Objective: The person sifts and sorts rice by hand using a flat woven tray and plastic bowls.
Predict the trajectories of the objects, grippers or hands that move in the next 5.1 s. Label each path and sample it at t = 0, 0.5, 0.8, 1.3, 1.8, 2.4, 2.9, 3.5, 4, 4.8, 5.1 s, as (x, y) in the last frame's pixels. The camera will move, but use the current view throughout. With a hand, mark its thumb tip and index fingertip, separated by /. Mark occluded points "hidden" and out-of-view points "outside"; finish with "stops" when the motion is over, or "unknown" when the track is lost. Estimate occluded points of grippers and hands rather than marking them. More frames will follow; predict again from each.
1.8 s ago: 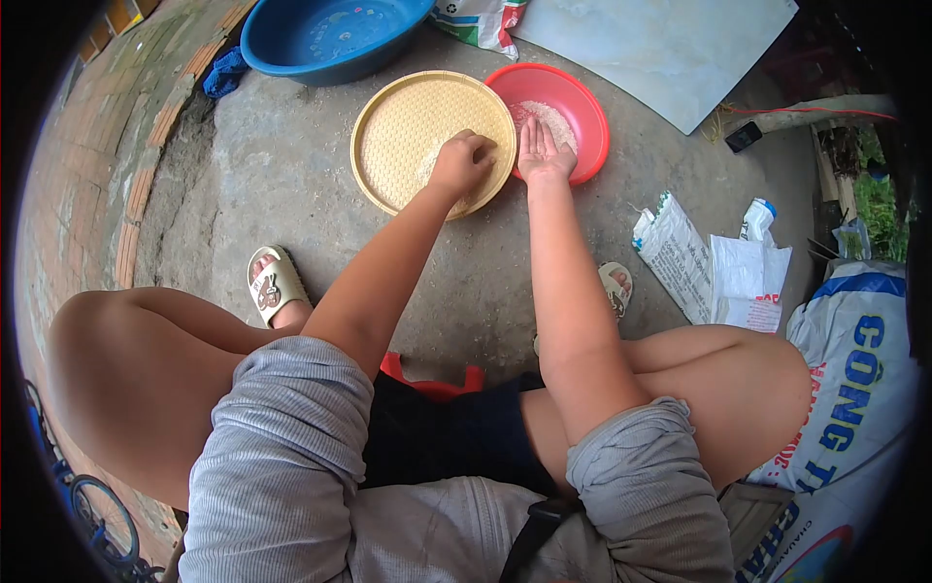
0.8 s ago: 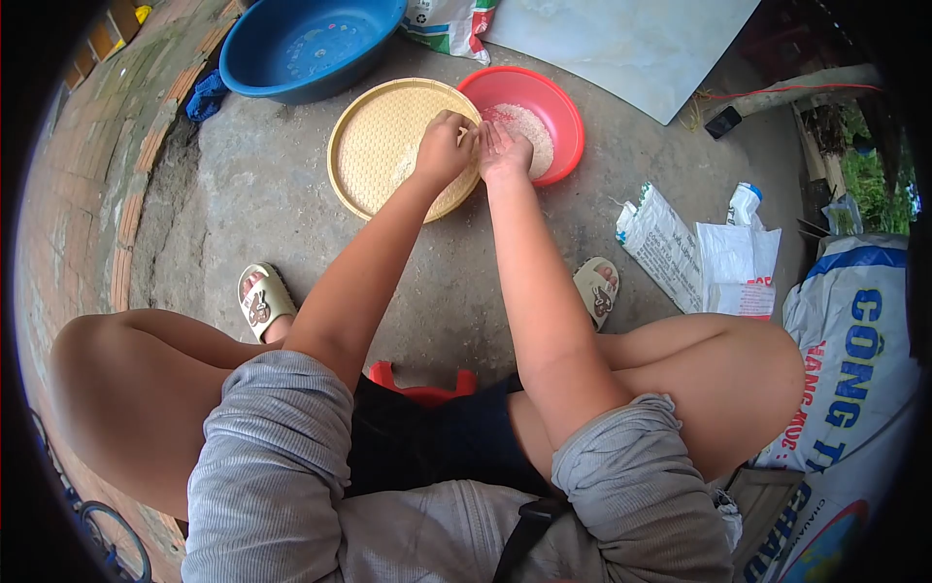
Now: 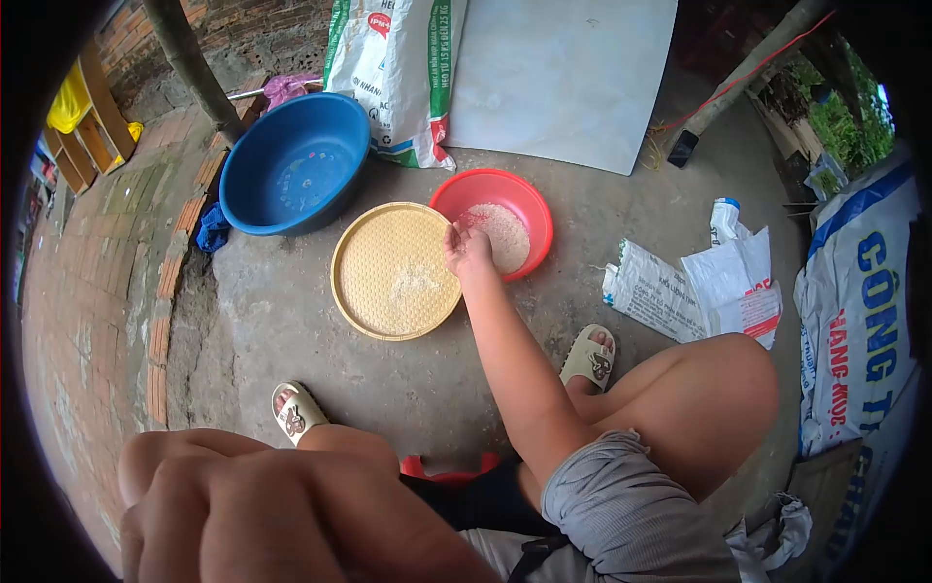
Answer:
round woven bamboo tray: (398, 271) (398, 271) (398, 271) (398, 271) (398, 271) (398, 271) (398, 271) (413, 272) (421, 245) (416, 241) (457, 231)

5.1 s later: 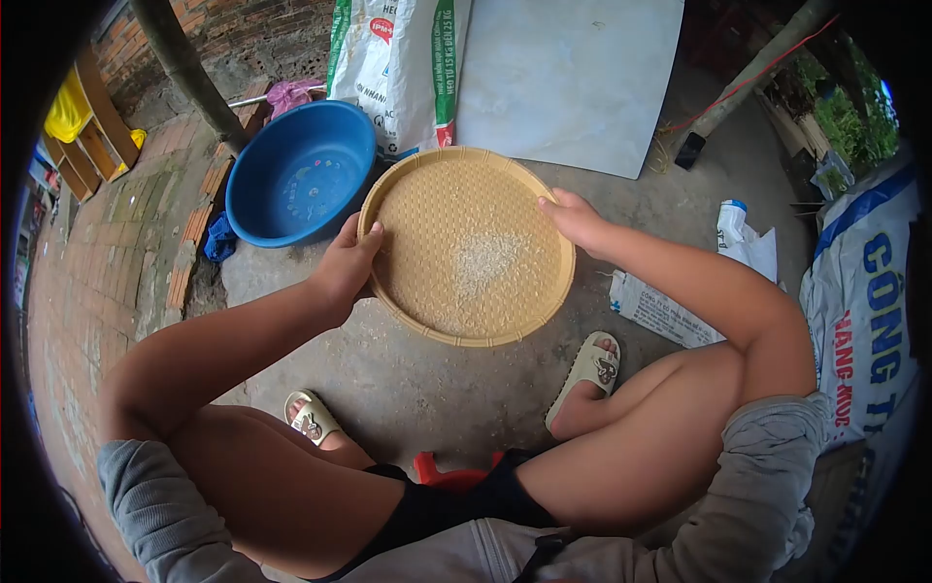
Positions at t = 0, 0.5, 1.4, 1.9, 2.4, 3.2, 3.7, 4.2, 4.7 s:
round woven bamboo tray: (466, 246) (464, 234) (405, 248) (441, 245) (463, 253) (404, 262) (432, 249) (413, 258) (433, 260)
left hand: (375, 225)/(381, 219) (375, 219)/(380, 215) (329, 227)/(335, 235) (351, 242)/(358, 247) (378, 259)/(383, 266) (321, 241)/(329, 251) (346, 241)/(355, 241) (322, 224)/(336, 229) (339, 217)/(355, 219)
right hand: (536, 201)/(531, 205) (532, 187)/(528, 195) (491, 208)/(491, 215) (512, 197)/(512, 206) (524, 193)/(530, 206) (485, 214)/(484, 226) (511, 196)/(508, 207) (493, 195)/(498, 183) (412, 256)/(405, 244)

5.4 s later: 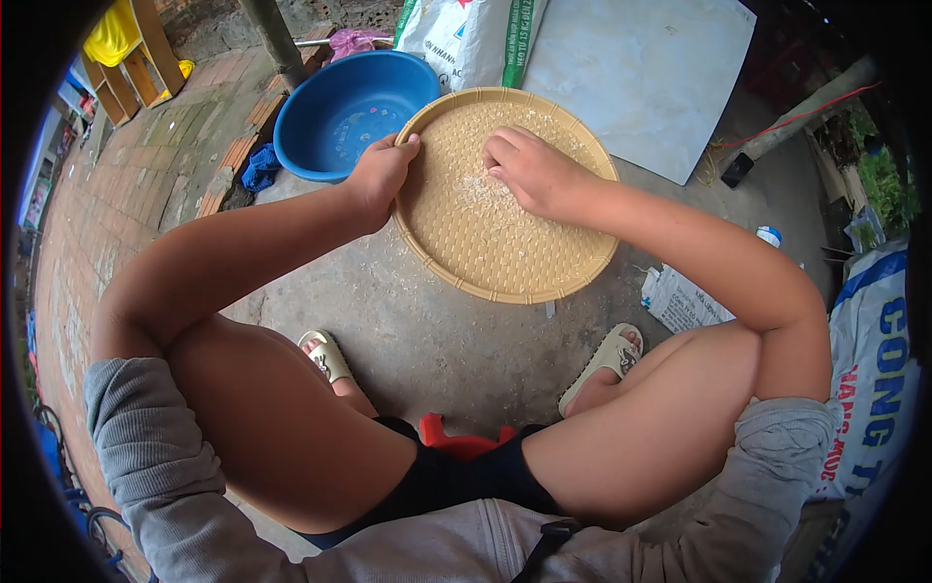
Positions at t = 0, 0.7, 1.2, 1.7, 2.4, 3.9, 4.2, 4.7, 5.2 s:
round woven bamboo tray: (505, 195) (463, 168) (472, 171) (486, 170) (480, 163) (477, 183) (496, 177) (564, 186) (637, 163)
left hand: (418, 135)/(430, 141) (382, 128)/(391, 136) (388, 126)/(399, 134) (403, 130)/(398, 132) (455, 175)/(463, 160) (472, 211)/(481, 209) (493, 202)/(496, 197) (514, 180)/(515, 173) (546, 182)/(551, 177)
right hand: (496, 172)/(497, 164) (607, 155)/(606, 151) (595, 150)/(571, 173) (583, 144)/(565, 162) (584, 143)/(565, 160) (576, 158)/(562, 172) (596, 166)/(580, 177) (650, 183)/(632, 196) (710, 188)/(693, 196)

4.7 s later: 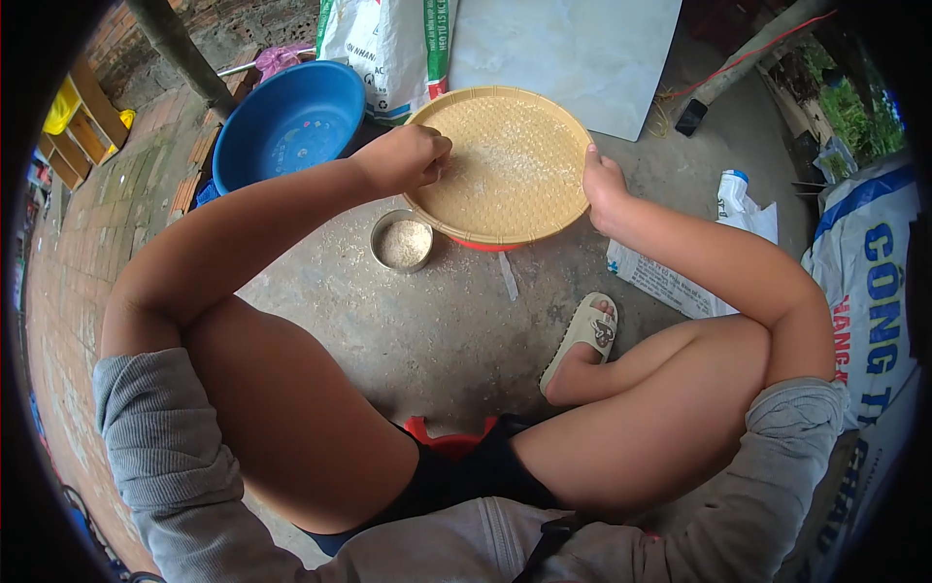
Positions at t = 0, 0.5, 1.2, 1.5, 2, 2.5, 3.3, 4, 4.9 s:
round woven bamboo tray: (498, 165) (576, 127) (526, 139) (454, 176) (397, 196) (384, 194) (392, 193) (397, 192) (402, 191)
left hand: (435, 171)/(435, 163) (471, 166)/(475, 159) (429, 117)/(424, 111) (380, 113)/(379, 118) (316, 141)/(325, 148) (290, 153)/(296, 158) (298, 154)/(304, 159) (303, 154)/(306, 160) (310, 151)/(317, 157)
right hand: (589, 145)/(573, 162) (658, 139)/(642, 151) (623, 136)/(604, 150) (558, 138)/(538, 154) (487, 133)/(481, 134) (466, 181)/(468, 171) (469, 162)/(471, 155) (472, 174)/(468, 159) (482, 150)/(485, 145)

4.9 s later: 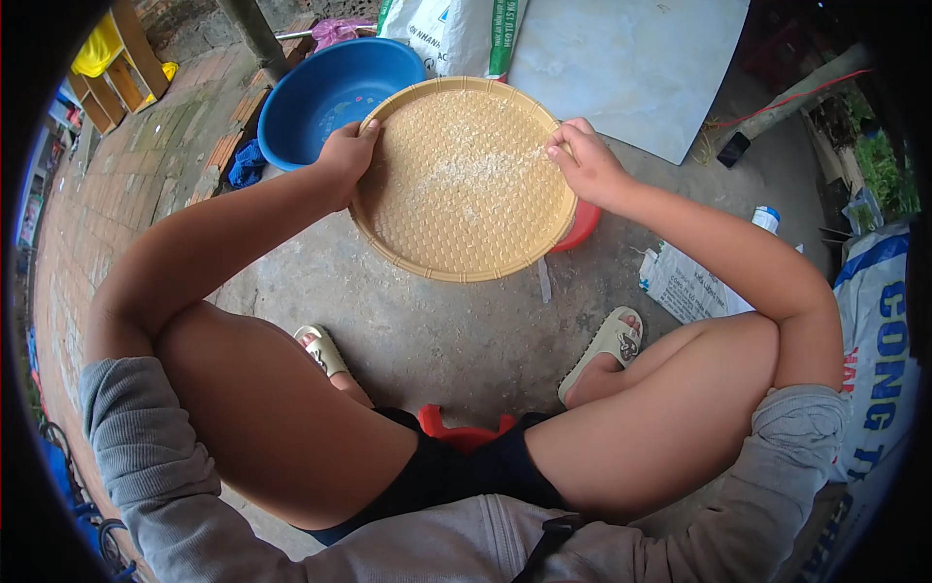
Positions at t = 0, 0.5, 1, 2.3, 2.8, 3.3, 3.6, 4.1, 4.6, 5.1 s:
right hand: (550, 150)/(553, 147) (550, 158)/(553, 152) (555, 148)/(558, 143) (579, 133)/(581, 132) (545, 150)/(546, 138) (553, 155)/(556, 149) (554, 175)/(555, 166) (549, 176)/(552, 171) (557, 175)/(562, 171) (560, 166)/(569, 155)

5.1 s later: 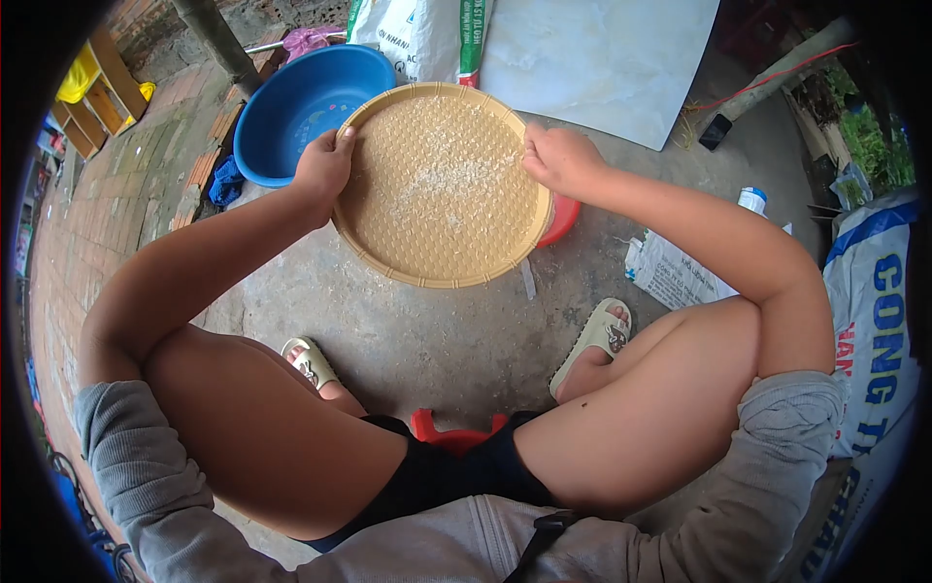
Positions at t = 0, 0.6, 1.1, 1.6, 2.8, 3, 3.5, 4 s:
round woven bamboo tray: (441, 184) (419, 164) (420, 168) (430, 176) (440, 186) (422, 199) (416, 204) (494, 195)
left hand: (352, 130)/(357, 138) (320, 126)/(328, 136) (318, 127)/(329, 137) (334, 139)/(345, 141) (344, 163)/(350, 168) (332, 174)/(337, 177) (328, 189)/(334, 194) (381, 218)/(402, 211)
right hand: (531, 158)/(540, 146) (564, 154)/(571, 161) (557, 117)/(534, 143) (525, 134)/(511, 148) (532, 149)/(525, 159) (517, 158)/(510, 161) (517, 161)/(509, 167) (568, 141)/(567, 145)

